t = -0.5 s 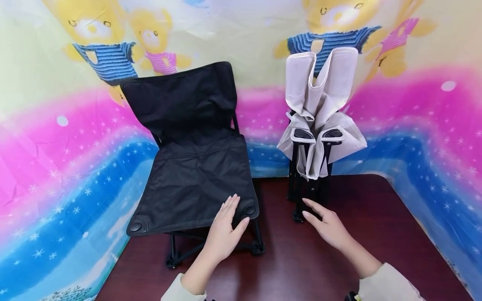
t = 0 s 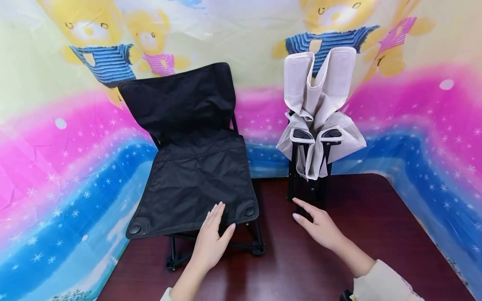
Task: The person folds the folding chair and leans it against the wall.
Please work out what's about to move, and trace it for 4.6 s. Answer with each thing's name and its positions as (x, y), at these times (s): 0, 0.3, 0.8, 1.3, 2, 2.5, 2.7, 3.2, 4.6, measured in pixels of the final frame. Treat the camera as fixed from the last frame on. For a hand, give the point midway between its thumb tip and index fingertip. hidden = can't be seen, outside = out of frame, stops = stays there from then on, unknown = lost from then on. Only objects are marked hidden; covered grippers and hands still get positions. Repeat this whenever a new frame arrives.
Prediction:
left hand: (232, 214) (222, 215) (205, 220) (188, 225) (166, 226) (155, 228) (153, 228) (146, 231) (139, 230)
right hand: (296, 207) (290, 209) (281, 208) (274, 210) unknown

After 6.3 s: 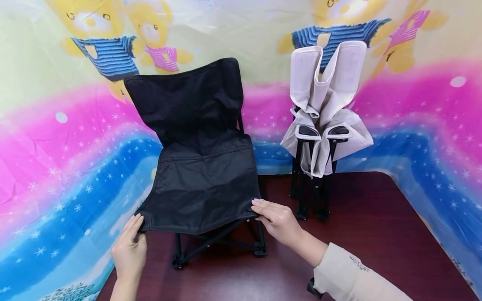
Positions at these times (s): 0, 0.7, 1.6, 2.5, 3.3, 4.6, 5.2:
black folding chair: (203, 160) (204, 161) (207, 162) (209, 162) (211, 162) (214, 162) (217, 162)
left hand: (141, 222) (146, 216) (155, 203) (164, 196) (169, 193) (180, 187) (187, 184)
right hand: (256, 212) (253, 209) (247, 200) (246, 194) (245, 191) (241, 186) (240, 184)

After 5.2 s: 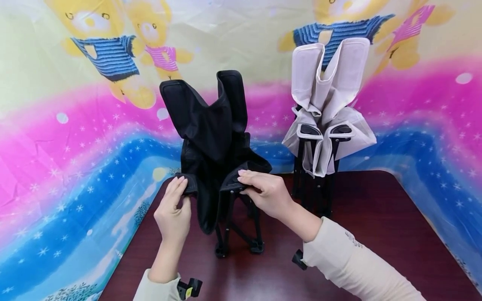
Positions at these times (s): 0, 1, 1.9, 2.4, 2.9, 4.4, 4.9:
left hand: (187, 184) (196, 181) (207, 178) (210, 177) (210, 178) (190, 189) (191, 203)
right hand: (240, 185) (235, 182) (234, 181) (234, 180) (234, 180) (252, 187) (256, 201)

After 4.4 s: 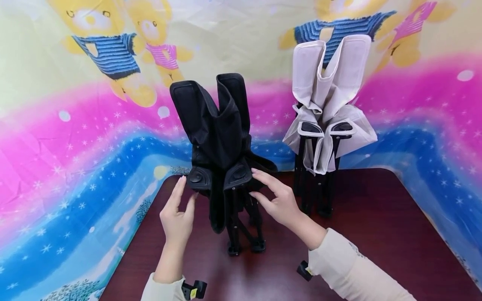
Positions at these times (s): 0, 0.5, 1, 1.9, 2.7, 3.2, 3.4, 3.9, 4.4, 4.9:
black folding chair: (224, 161) (224, 161) (224, 161) (224, 161) (224, 159) (226, 154) (226, 152) (227, 149) (227, 143) (228, 139)
left hand: (192, 187) (193, 200) (206, 217) (228, 230) (231, 227) (232, 219) (233, 218) (233, 212) (232, 204) (233, 197)
right hand: (254, 184) (257, 199) (259, 210) (261, 221) (259, 220) (260, 214) (261, 212) (261, 206) (260, 199) (260, 194)

